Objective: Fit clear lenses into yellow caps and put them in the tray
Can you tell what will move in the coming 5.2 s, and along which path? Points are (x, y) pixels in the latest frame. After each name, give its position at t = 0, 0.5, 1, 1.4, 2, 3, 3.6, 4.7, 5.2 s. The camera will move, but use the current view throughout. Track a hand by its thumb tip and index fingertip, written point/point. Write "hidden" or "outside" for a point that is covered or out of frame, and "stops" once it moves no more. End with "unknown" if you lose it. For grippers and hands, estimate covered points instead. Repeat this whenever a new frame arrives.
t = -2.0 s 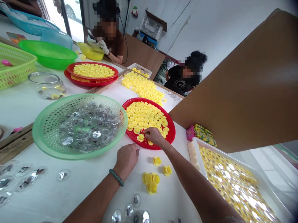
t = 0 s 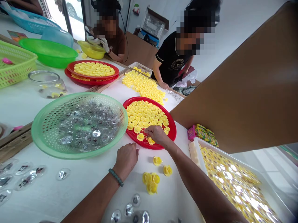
yellow plastic cap: (140, 137) (140, 137) (140, 137) (139, 137) (141, 150) (137, 168) stops
yellow plastic cap: (151, 141) (151, 141) (151, 141) (151, 141) (151, 141) (151, 141) (152, 140) (143, 137) (144, 137)
left hand: (135, 150)/(133, 151) (136, 150)/(133, 150) (136, 150)/(134, 150) (136, 150)/(134, 150) (128, 147)/(130, 148) (134, 149)/(132, 149) stops
right hand: (145, 132)/(143, 133) (148, 135)/(144, 136) (145, 130)/(143, 132) (143, 136)/(139, 134) (141, 152)/(141, 149) (159, 137)/(153, 135) (152, 142)/(149, 137) (141, 137)/(142, 137) (140, 135)/(136, 135)

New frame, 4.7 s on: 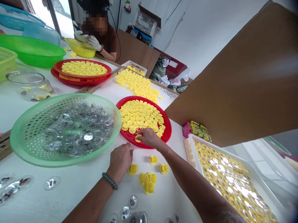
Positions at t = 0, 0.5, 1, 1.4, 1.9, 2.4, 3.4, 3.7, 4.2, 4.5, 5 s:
right hand: (137, 137)/(138, 137) (136, 135)/(132, 135) (141, 130)/(138, 131) (144, 131)/(135, 128) (146, 132)/(137, 131) (149, 138)/(143, 135) (147, 135)/(144, 136) (145, 139)/(145, 139) (146, 139)/(144, 140) (145, 134)/(143, 134) (143, 133)/(139, 134)

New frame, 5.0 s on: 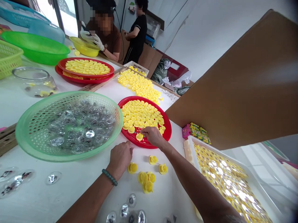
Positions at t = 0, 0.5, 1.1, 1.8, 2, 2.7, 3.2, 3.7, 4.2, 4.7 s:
yellow plastic cap: (140, 136) (140, 136) (144, 155) (143, 161) stops
yellow plastic cap: hidden hidden (155, 138) (154, 137) (154, 136) (137, 136) stops
right hand: (144, 133)/(140, 133) (142, 139)/(138, 133) (142, 158)/(144, 155) (154, 140)/(151, 142) (154, 138)/(152, 135) (135, 137)/(136, 133) (142, 140)/(141, 140) (145, 132)/(136, 131) (146, 136)/(142, 137) (140, 135)/(137, 135)

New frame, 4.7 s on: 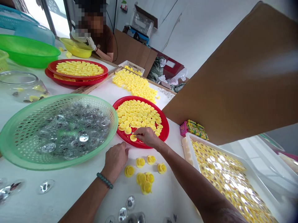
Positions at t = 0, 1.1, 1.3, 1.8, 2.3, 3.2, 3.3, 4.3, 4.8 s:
right hand: (137, 135)/(134, 136) (142, 137)/(141, 137) (137, 135)/(136, 135) (146, 142)/(144, 136) (144, 142)/(143, 141) (144, 130)/(138, 128) (144, 131)/(135, 128) (145, 132)/(138, 130) (146, 133)/(140, 131)

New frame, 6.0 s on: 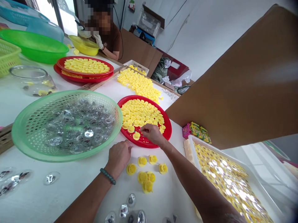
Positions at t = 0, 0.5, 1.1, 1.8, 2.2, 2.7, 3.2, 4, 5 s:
right hand: (144, 132)/(140, 132) (149, 134)/(140, 132) (145, 134)/(142, 135) (144, 141)/(143, 139) (145, 140)/(143, 140) (146, 136)/(144, 137) (146, 141)/(143, 141) (145, 136)/(142, 137) (137, 135)/(138, 134)

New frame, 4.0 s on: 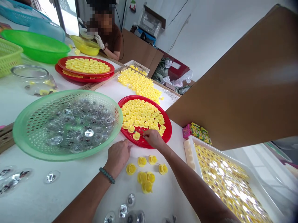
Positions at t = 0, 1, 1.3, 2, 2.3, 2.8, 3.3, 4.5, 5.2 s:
yellow plastic cap: (136, 136) (136, 136) (138, 134) (130, 158) stops
left hand: (129, 146)/(127, 146) (128, 145)/(127, 146) (126, 144)/(125, 145) (121, 143)/(122, 145) (122, 141)/(121, 144) (124, 142)/(122, 143) stops
right hand: (145, 136)/(142, 137) (137, 135)/(138, 134) (138, 136)/(138, 132) (141, 147)/(138, 147) (144, 141)/(143, 140) (141, 136)/(137, 137) (139, 138)/(135, 137) (137, 134)/(134, 136) (138, 137)/(136, 139)

